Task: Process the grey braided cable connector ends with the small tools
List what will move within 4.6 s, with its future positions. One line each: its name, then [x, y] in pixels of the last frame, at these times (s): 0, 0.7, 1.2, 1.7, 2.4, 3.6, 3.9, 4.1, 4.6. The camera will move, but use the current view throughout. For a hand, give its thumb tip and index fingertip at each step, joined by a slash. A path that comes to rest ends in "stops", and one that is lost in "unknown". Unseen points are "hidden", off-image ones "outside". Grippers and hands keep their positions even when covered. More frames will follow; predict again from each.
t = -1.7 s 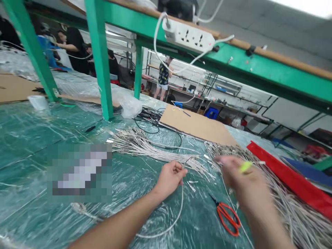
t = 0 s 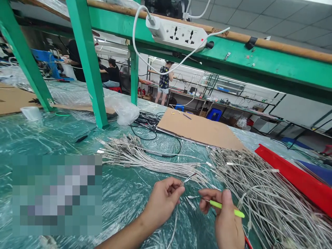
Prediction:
grey braided cable: [170, 242] [172, 242] [172, 242] [172, 242] [172, 241] [179, 246] [177, 248] outside [170, 248]
small yellow-green tool: [224, 207] [224, 216] [225, 215] [224, 217] [225, 218] [212, 220] [220, 220] [223, 218] [217, 225]
left hand: [186, 188]/[184, 191] [188, 191]/[187, 195] [187, 191]/[187, 196] [186, 191]/[187, 197] [187, 191]/[187, 197] [187, 191]/[188, 195] stops
right hand: [223, 188]/[201, 193] [205, 188]/[194, 195] [207, 188]/[196, 196] [205, 190]/[195, 201] [206, 191]/[196, 200] [198, 196]/[193, 208] [201, 190]/[193, 202] [203, 188]/[193, 200] [199, 195]/[194, 208]

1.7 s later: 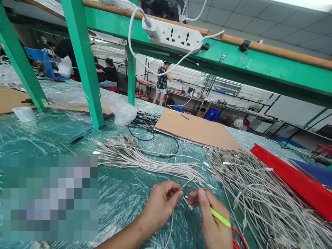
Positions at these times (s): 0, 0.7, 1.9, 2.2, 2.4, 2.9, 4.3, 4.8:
grey braided cable: [168, 242] [168, 241] [174, 246] [173, 248] [170, 248] [166, 248] outside outside
small yellow-green tool: [218, 216] [219, 217] [207, 219] [215, 218] [218, 216] [212, 224] [208, 207] [210, 206]
left hand: [182, 191]/[183, 196] [183, 191]/[183, 197] [183, 191]/[184, 195] [186, 190]/[185, 194] [187, 191]/[186, 196] [182, 190]/[184, 194] [185, 193]/[188, 199] [189, 196]/[187, 200]
right hand: [200, 190]/[191, 200] [202, 191]/[192, 199] [193, 196]/[189, 208] [197, 190]/[189, 202] [198, 188]/[189, 199] [195, 195]/[189, 207] [188, 190]/[187, 196] [188, 192]/[187, 194]

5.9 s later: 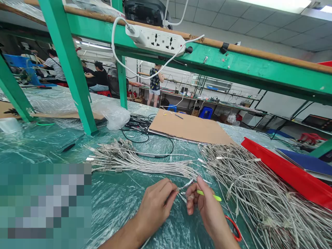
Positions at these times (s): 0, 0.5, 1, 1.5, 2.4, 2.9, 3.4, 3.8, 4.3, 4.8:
grey braided cable: [183, 187] [179, 190] [167, 240] [167, 240] [171, 230] [179, 226] [187, 223] [175, 238] [162, 238] [157, 236]
small yellow-green tool: [209, 195] [203, 198] [201, 202] [203, 200] [189, 203] [189, 198] [189, 194] [193, 201] [191, 199] [192, 212]
left hand: [175, 191]/[177, 195] [175, 189]/[175, 193] [183, 190]/[183, 196] [179, 184]/[181, 191] [179, 185]/[176, 178] unknown
right hand: [197, 177]/[187, 194] [182, 188]/[182, 198] [182, 189]/[182, 196] [186, 186]/[186, 192] [176, 190]/[174, 194] unknown

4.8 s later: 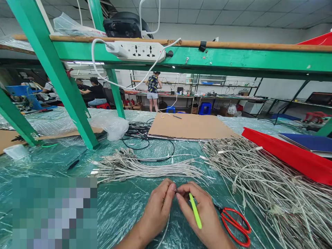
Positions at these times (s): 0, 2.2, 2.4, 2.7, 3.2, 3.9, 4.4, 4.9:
grey braided cable: [162, 239] hidden [170, 228] outside [157, 184] [159, 180] [159, 179] [152, 232]
small yellow-green tool: [195, 211] [164, 191] stops
red-handled scissors: [232, 223] [234, 215] [228, 216] [225, 225] [170, 201] [168, 201] [168, 200] [182, 194]
right hand: [179, 195]/[177, 197] [232, 212]/[231, 202] [238, 225]/[238, 224] [217, 218]/[226, 225] [164, 195]/[171, 196] [167, 198]/[169, 197] [167, 197]/[169, 194] [174, 187]/[174, 187]

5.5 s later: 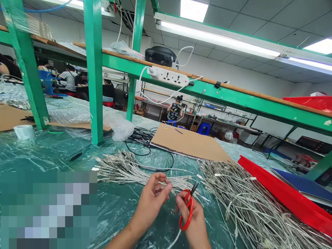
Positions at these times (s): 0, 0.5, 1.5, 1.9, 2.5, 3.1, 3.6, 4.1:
grey braided cable: [174, 242] [190, 246] outside [159, 248] [162, 244] [164, 244] [164, 244] [174, 244]
red-handled scissors: [188, 205] [198, 201] [189, 202] [190, 213] [181, 210] [182, 210] [187, 207] [196, 218]
left hand: [170, 183]/[168, 178] [171, 195]/[174, 194] [178, 191]/[180, 198] [174, 187]/[176, 195] [176, 190]/[177, 198] [176, 190]/[176, 199] [175, 188]/[176, 196] [174, 186]/[173, 194]
right hand: [178, 196]/[176, 203] [186, 193]/[185, 202] [181, 191]/[180, 202] [180, 201]/[185, 206] [177, 203]/[180, 210] [177, 202]/[182, 213] [180, 199]/[186, 212] [199, 206]/[199, 210]

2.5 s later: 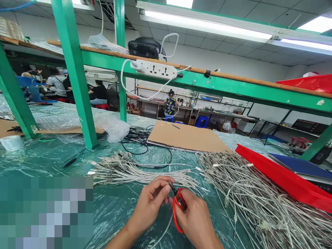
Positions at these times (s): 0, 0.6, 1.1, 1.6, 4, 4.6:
grey braided cable: [159, 241] [160, 240] [161, 240] [171, 239] [184, 241] [205, 183]
red-handled scissors: [178, 205] [179, 204] [183, 201] [195, 210] [190, 210] [190, 210]
left hand: [171, 186]/[173, 193] [170, 186]/[172, 194] [170, 184]/[171, 192] [168, 182]/[169, 190] [163, 177]/[161, 182] [153, 169]/[153, 183]
right hand: [174, 198]/[178, 204] [174, 197]/[180, 207] [176, 194]/[184, 206] [198, 198]/[198, 202] [187, 180]/[182, 182] [269, 127]/[264, 142]

